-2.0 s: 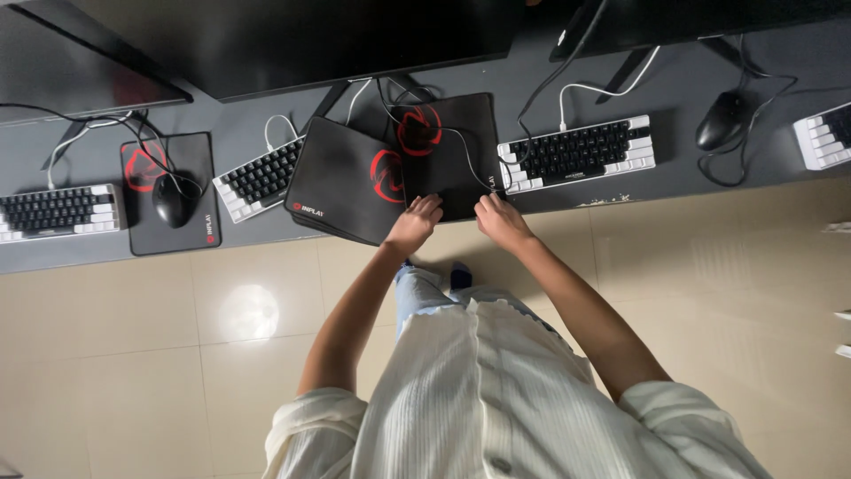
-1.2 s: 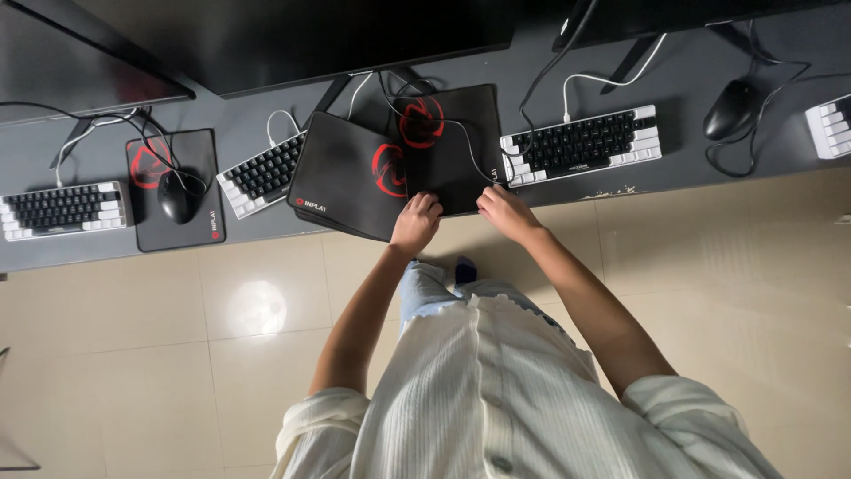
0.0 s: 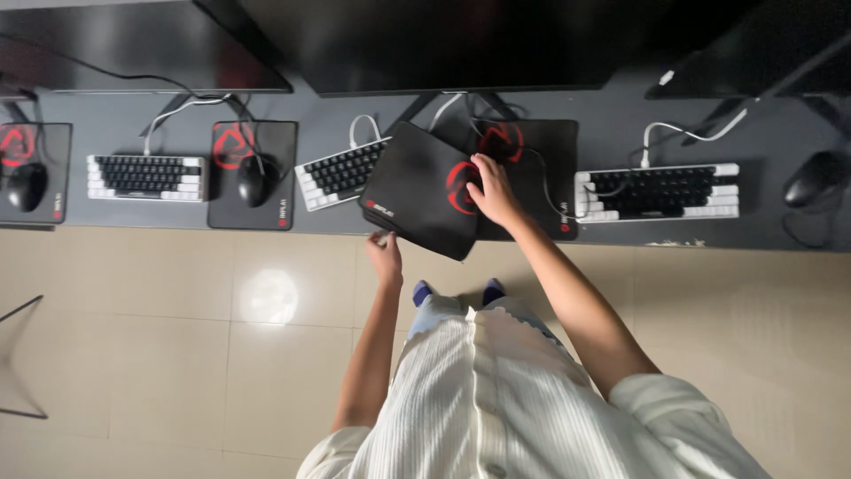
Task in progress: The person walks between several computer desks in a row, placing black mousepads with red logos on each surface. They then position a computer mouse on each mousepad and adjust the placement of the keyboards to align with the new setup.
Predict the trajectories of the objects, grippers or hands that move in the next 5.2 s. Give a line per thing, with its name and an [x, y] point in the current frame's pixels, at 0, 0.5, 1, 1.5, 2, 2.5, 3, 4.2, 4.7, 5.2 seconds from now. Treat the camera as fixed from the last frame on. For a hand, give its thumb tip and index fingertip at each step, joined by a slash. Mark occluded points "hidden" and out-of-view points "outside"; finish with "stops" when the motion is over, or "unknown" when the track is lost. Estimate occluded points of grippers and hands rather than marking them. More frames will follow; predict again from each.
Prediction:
black mousepad with red logo: [528, 178] [528, 178] [528, 178] [528, 178] [528, 178] [505, 158] [490, 160] [587, 176] stops
stack of black mousepads: [422, 190] [425, 192] [364, 173] [366, 174] [342, 166] [342, 166] [342, 166] [332, 171] [378, 178] [327, 187]
black wired mouse: hidden hidden [463, 177] [493, 160] [513, 172] [503, 177] [587, 187] stops
black and white keyboard: [351, 172] [351, 172] [351, 172] [351, 172] [351, 172] [351, 172] [351, 172] [351, 172] [351, 172] [391, 165]
left hand: [392, 232]/[379, 232] [412, 210]/[412, 215] [340, 181]/[329, 173] [366, 197]/[327, 176] [453, 208]/[455, 192] [465, 229]/[468, 218] [447, 223]/[444, 223] [405, 204]/[405, 195] [367, 197]/[359, 201] [312, 189]/[308, 184]
right hand: [469, 183]/[472, 158] [464, 174]/[464, 161] [452, 198]/[457, 169] [480, 186]/[502, 148] [505, 190]/[528, 157] [504, 202]/[515, 167] [497, 227]/[498, 221] [458, 218]/[460, 215] [438, 187]/[448, 182] [438, 184]/[424, 157]

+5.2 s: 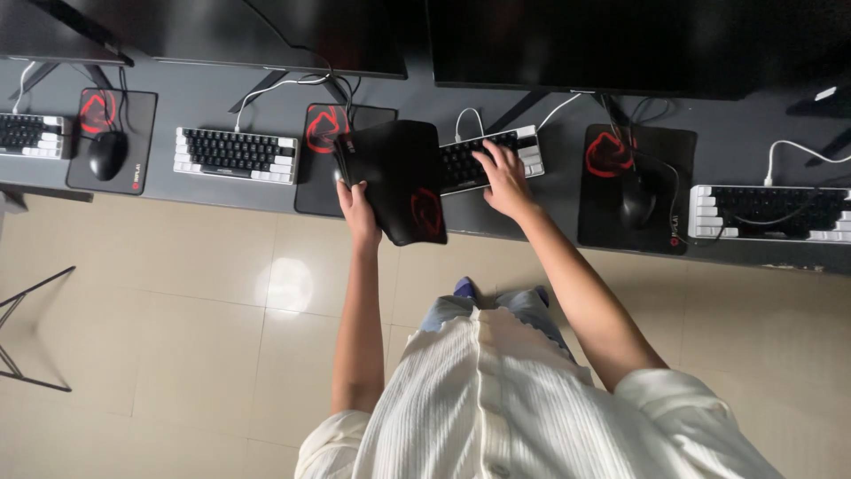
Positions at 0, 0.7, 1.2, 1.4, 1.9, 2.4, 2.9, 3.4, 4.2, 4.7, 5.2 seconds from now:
stack of black mousepads: [395, 181] [423, 167] [440, 167] [442, 172] [431, 174] [428, 173] [439, 170] [446, 169] [458, 174] [547, 188] [600, 282]
black and white keyboard: [479, 162] [507, 193] [530, 182] [529, 185] [522, 189] [522, 189] [522, 189] [527, 180] [542, 177] [283, 186] [283, 186]
left hand: [361, 181]/[358, 176] [392, 174]/[389, 172] [404, 176]/[402, 172] [407, 180]/[404, 173] [404, 186]/[402, 178] [403, 187]/[401, 181] [410, 182]/[409, 174] [416, 179]/[415, 170] [427, 185]/[426, 171] [518, 196]/[521, 174] [550, 251]/[551, 247]
right hand: [487, 183]/[476, 155] [502, 219]/[501, 165] [522, 211]/[523, 153] [508, 189]/[524, 154] [518, 144]/[521, 135] [528, 133]/[542, 130] [526, 157]/[536, 140] [516, 210]/[514, 152] [519, 209]/[520, 151] [552, 207]/[534, 203] [627, 286]/[625, 277]

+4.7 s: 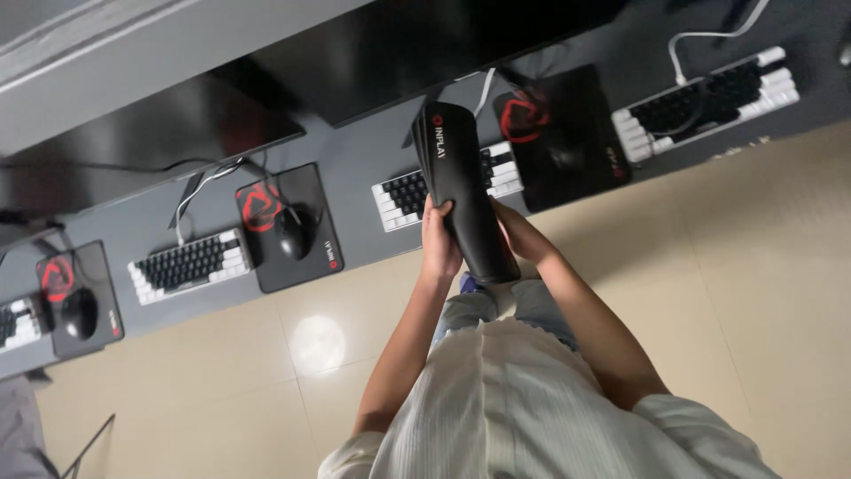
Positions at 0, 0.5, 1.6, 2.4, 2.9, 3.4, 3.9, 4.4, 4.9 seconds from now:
stack of black mousepads: [464, 190] [561, 259] [415, 158] [397, 213] stops
black mousepad with red logo: hidden hidden [500, 174] [604, 162] [563, 169] [559, 204] [522, 156] [520, 169] [516, 166]
black wired mouse: [844, 47] [844, 47] [844, 47] [574, 123] [626, 131] [636, 180] [538, 215] [541, 194] [524, 213]
left hand: [447, 203]/[445, 182] [502, 241]/[505, 237] [397, 186]/[367, 163] [517, 165]/[508, 134] [483, 171]/[459, 150] [451, 187]/[444, 164] [466, 190]/[455, 171] [501, 198]/[462, 178] [492, 215]/[454, 198]
right hand: [491, 199]/[475, 201] [586, 251]/[583, 243] [540, 154]/[548, 149] [633, 147]/[639, 142] [606, 147]/[605, 132] [548, 154]/[537, 151] [475, 159]/[472, 157] [548, 218]/[557, 193] [560, 205]/[564, 176]

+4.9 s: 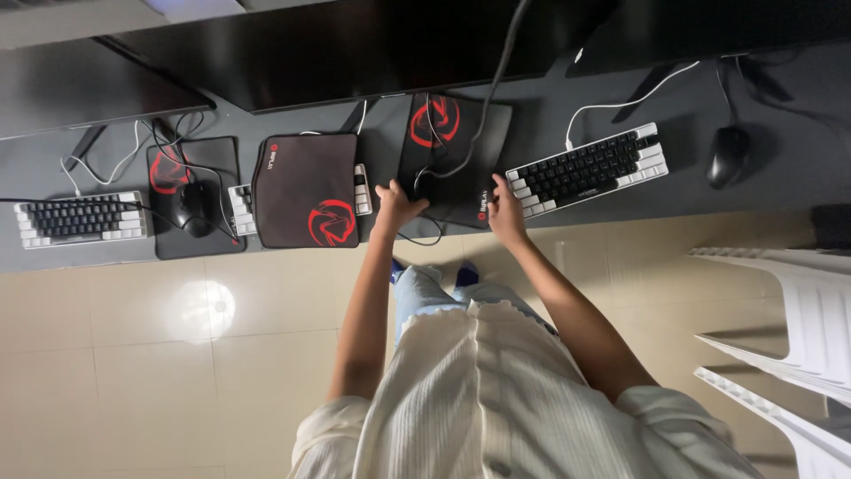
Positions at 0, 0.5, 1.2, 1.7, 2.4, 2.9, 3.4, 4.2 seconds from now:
black mousepad with red logo: [453, 160] [438, 154] [439, 154] [450, 149] [462, 143] [460, 139] [472, 133] [479, 136]
black wired mouse: [414, 190] [417, 200] [421, 198] [430, 195] [435, 191] [436, 189] [439, 187] [462, 151]
left hand: [427, 204]/[393, 183] [426, 218]/[396, 203] [431, 219]/[402, 202] [438, 214]/[411, 194] [442, 213]/[418, 189] [442, 214]/[418, 187] [442, 211]/[415, 187] [481, 168]/[437, 157]
right hand: [488, 202]/[494, 175] [485, 208]/[481, 195] [490, 208]/[489, 196] [499, 203]/[498, 193] [509, 201]/[508, 189] [509, 198]/[508, 186] [478, 212]/[478, 208] [486, 200]/[484, 193]

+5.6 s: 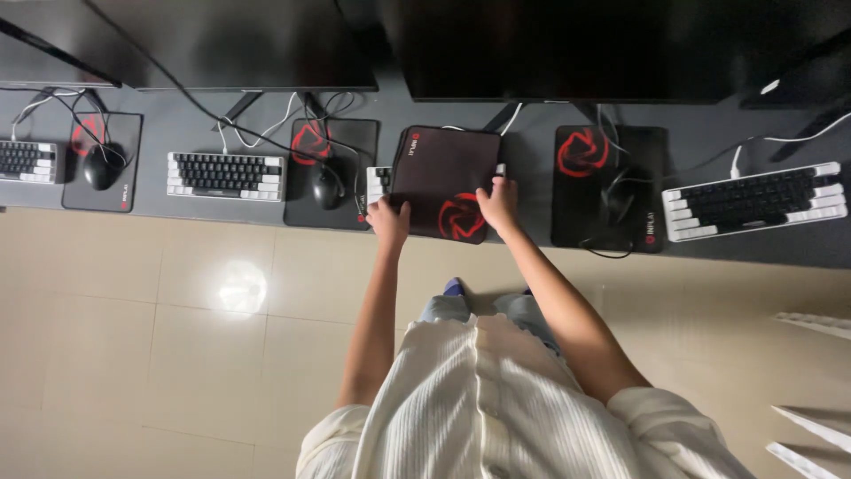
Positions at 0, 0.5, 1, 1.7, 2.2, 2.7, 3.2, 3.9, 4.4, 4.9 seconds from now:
stack of black mousepads: [445, 184] [437, 192] [406, 190] [440, 196] [461, 202] [561, 257] [604, 268] [588, 190] [574, 205] [521, 203]
black and white keyboard: [436, 188] [466, 186] [487, 192] [527, 187] [531, 188] [247, 195] stops
left hand: [407, 204]/[385, 195] [402, 181]/[393, 165] [377, 177]/[364, 161] [409, 180]/[401, 162] [429, 189]/[424, 169] [528, 231]/[542, 211] [544, 232]/[560, 214] [516, 158]/[515, 151] [585, 202]/[593, 195] [666, 238]/[680, 205]
right hand: [479, 188]/[494, 176] [493, 194]/[504, 165] [484, 221]/[480, 164] [519, 216]/[516, 163] [520, 218]/[518, 163] [586, 201]/[564, 195] [628, 277]/[634, 257] [608, 185]/[619, 184] [604, 226]/[635, 181] [666, 300]/[668, 298]

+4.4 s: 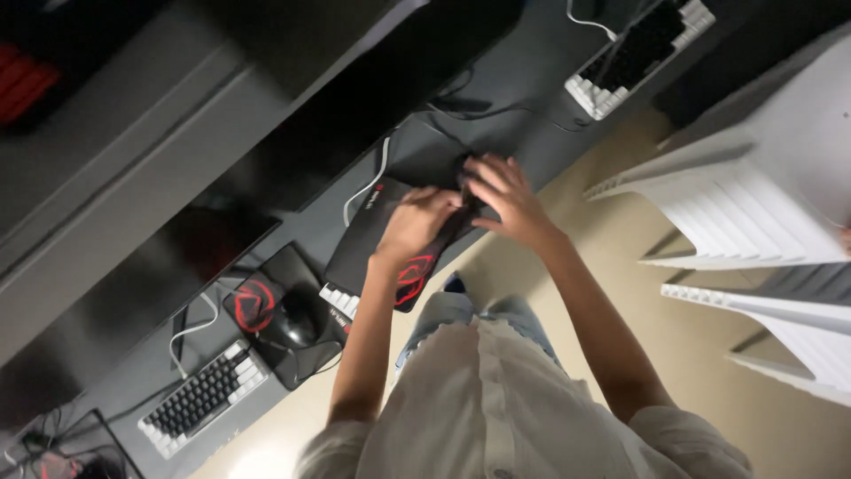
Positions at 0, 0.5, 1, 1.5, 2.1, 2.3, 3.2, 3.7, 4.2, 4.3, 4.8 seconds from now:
stack of black mousepads: [386, 246] [336, 272] stops
black mousepad with red logo: hidden [596, 279] [522, 158] [449, 170] [451, 170] [450, 170] [456, 170] stops
black wired mouse: [468, 173] [468, 173] [468, 173] [410, 205] [409, 210] [409, 210] [409, 210] [409, 210] [408, 204] [406, 201] [441, 201]
left hand: [446, 206]/[448, 197] [540, 193]/[534, 160] [446, 171]/[457, 167] [452, 209]/[417, 195] [464, 234]/[462, 230] [468, 237]/[465, 234] [466, 236]/[462, 236] [467, 237]/[462, 236] [426, 220]/[405, 188] [423, 217]/[400, 188] [457, 206]/[422, 191]
right hand: [476, 216]/[471, 169] [567, 246]/[570, 242] [526, 161]/[529, 151] [499, 171]/[503, 146] [503, 170]/[502, 165] [501, 178]/[500, 168] [510, 214]/[511, 209] [501, 219]/[502, 215] [474, 242]/[464, 233] [470, 244]/[461, 238] [478, 208]/[471, 195]

